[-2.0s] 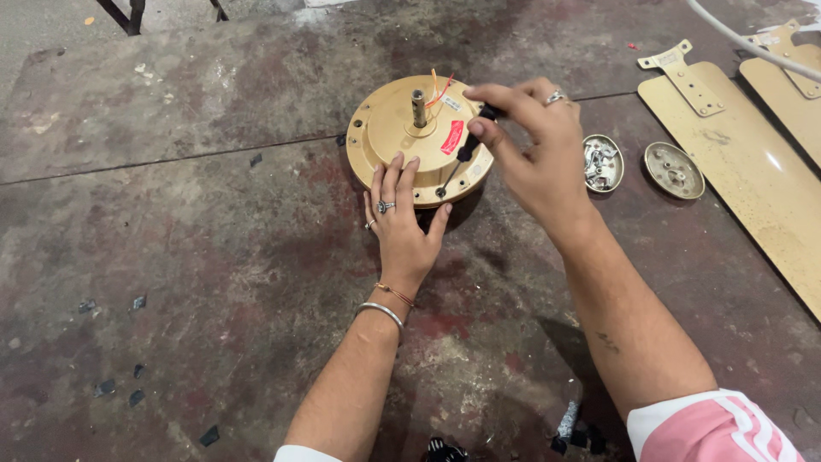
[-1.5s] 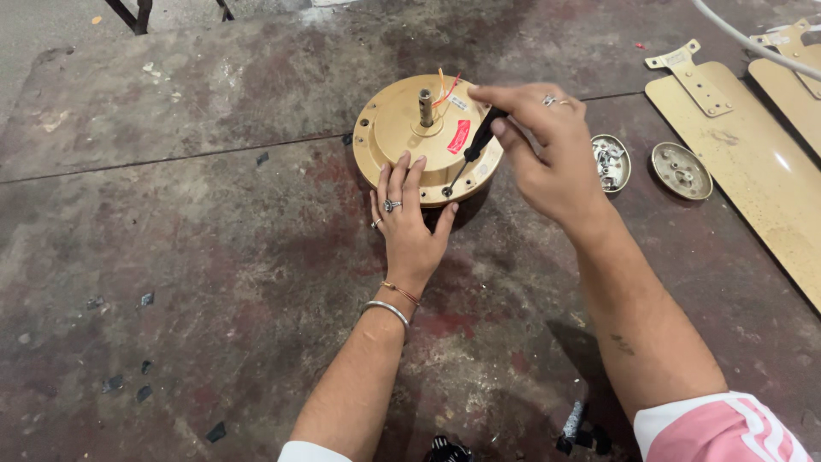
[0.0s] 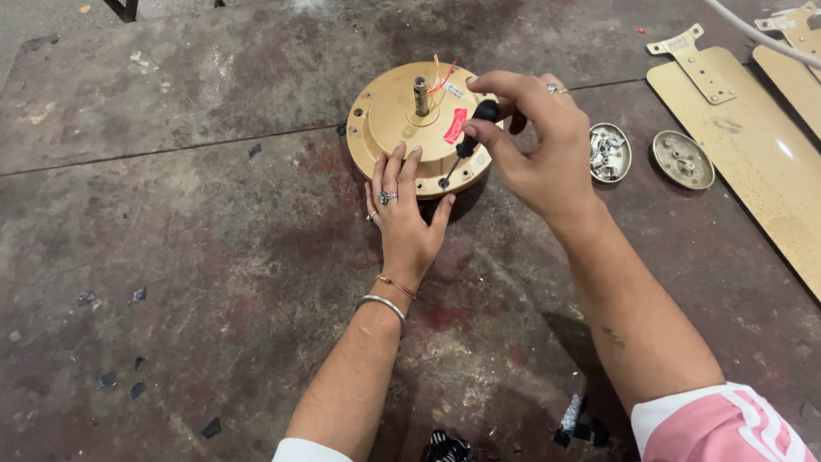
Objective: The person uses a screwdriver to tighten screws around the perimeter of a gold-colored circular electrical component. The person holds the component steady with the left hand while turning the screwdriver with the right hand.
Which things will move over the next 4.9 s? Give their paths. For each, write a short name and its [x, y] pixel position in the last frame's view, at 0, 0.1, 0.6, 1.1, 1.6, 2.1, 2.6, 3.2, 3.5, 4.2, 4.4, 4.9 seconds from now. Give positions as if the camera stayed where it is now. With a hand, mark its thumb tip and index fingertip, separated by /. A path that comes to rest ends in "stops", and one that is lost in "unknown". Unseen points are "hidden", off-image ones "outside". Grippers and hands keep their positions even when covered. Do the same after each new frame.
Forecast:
right hand: [467, 126]/[476, 87] [469, 120]/[474, 88] [479, 123]/[469, 95] [480, 111]/[486, 81] [482, 113]/[474, 97] [479, 121]/[481, 84] [473, 128]/[476, 104] [471, 130]/[472, 103] [485, 123]/[475, 87] [482, 120]/[472, 96] [474, 118]/[474, 89] [479, 115]/[472, 85]

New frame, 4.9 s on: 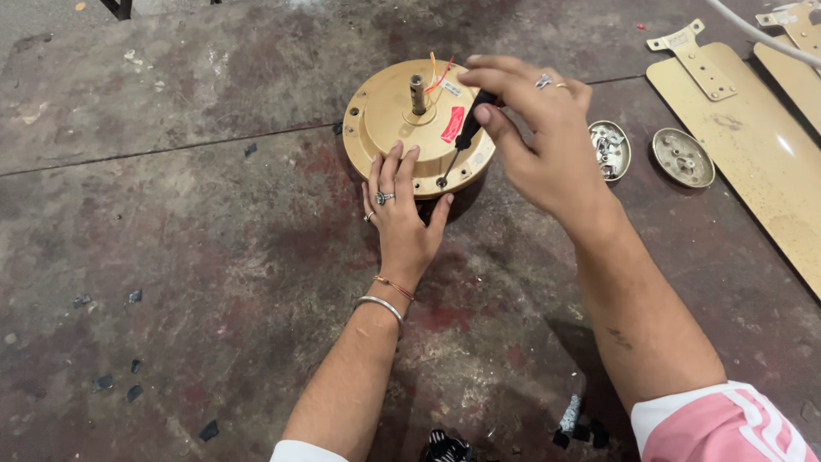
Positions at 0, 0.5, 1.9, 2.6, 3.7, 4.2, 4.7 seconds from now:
right hand: [476, 114]/[470, 84] [480, 110]/[474, 76] [479, 112]/[467, 66] [470, 116]/[462, 74] [477, 108]/[476, 69] [477, 110]/[475, 84] [475, 114]/[477, 87]

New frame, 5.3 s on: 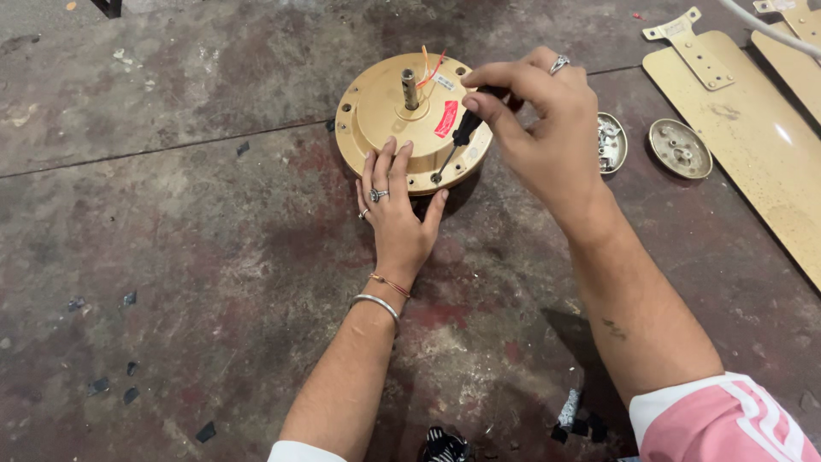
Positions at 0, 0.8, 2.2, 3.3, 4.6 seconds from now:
right hand: [467, 100]/[471, 75] [493, 101]/[472, 56] [469, 107]/[473, 63] [471, 120]/[458, 73] [461, 120]/[464, 78]

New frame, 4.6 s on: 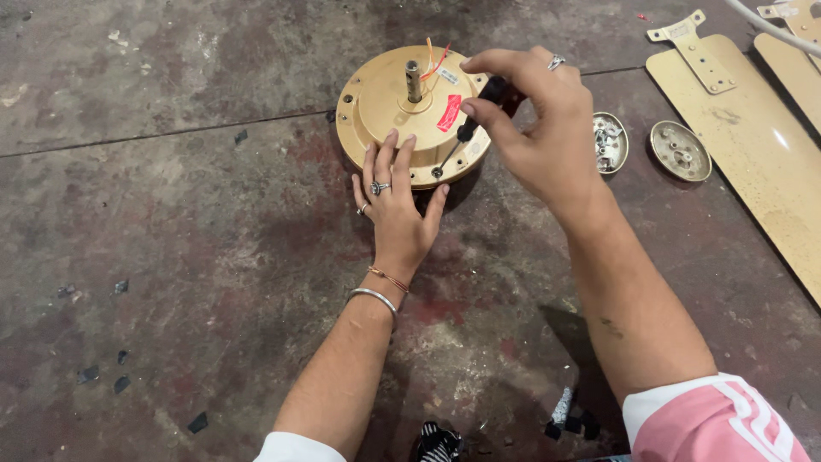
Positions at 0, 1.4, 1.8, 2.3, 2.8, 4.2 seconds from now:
black-handled screwdriver: [468, 128] [447, 142] [449, 124] [458, 127] [459, 128] [467, 125]
left hand: [444, 188]/[410, 140] [447, 196]/[443, 156] [446, 199]/[441, 155] [447, 198]/[437, 152] [448, 196]/[427, 149] [447, 193]/[407, 146]
right hand: [465, 113]/[469, 70] [447, 133]/[424, 83] [445, 93]/[444, 41] [462, 113]/[452, 58] [475, 118]/[453, 64] [469, 110]/[472, 66]

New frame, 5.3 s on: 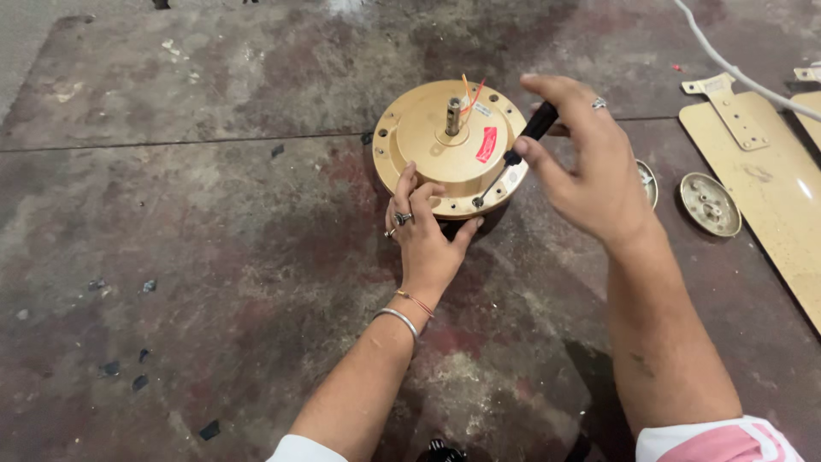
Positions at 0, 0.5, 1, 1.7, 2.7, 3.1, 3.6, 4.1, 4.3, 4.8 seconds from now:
black-handled screwdriver: [518, 150] [506, 164] [514, 153] [508, 160] [533, 138] [547, 139] [521, 149] [523, 147] [524, 147] [517, 159]
right hand: [518, 145]/[527, 92] [503, 157]/[507, 99] [508, 146]/[524, 82] [525, 159]/[515, 102] [533, 116]/[552, 71] [540, 114]/[559, 67] [523, 146]/[513, 88] [508, 124]/[534, 90] [512, 123]/[539, 88] [529, 158]/[507, 120]

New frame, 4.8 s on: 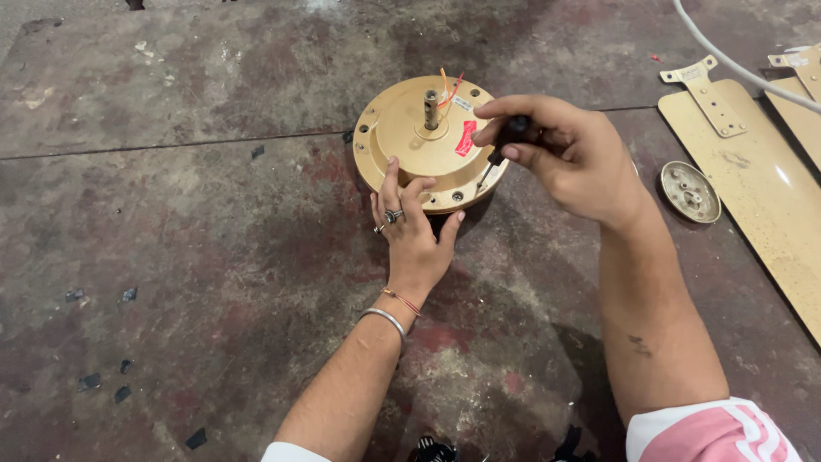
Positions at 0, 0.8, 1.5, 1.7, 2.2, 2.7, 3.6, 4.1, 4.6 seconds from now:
black-handled screwdriver: [500, 151] [461, 161] [458, 165] [455, 168] [453, 167] [458, 166] [457, 165] [463, 162] [492, 156]
left hand: [461, 213]/[427, 181] [465, 217]/[414, 171] stops
right hand: [512, 150]/[490, 112] [474, 156]/[461, 118] [461, 165]/[458, 112] [474, 172]/[449, 129] [456, 158]/[462, 126] [462, 151]/[476, 132] [470, 160]/[464, 129] [463, 142]/[491, 130] [475, 135]/[521, 137]

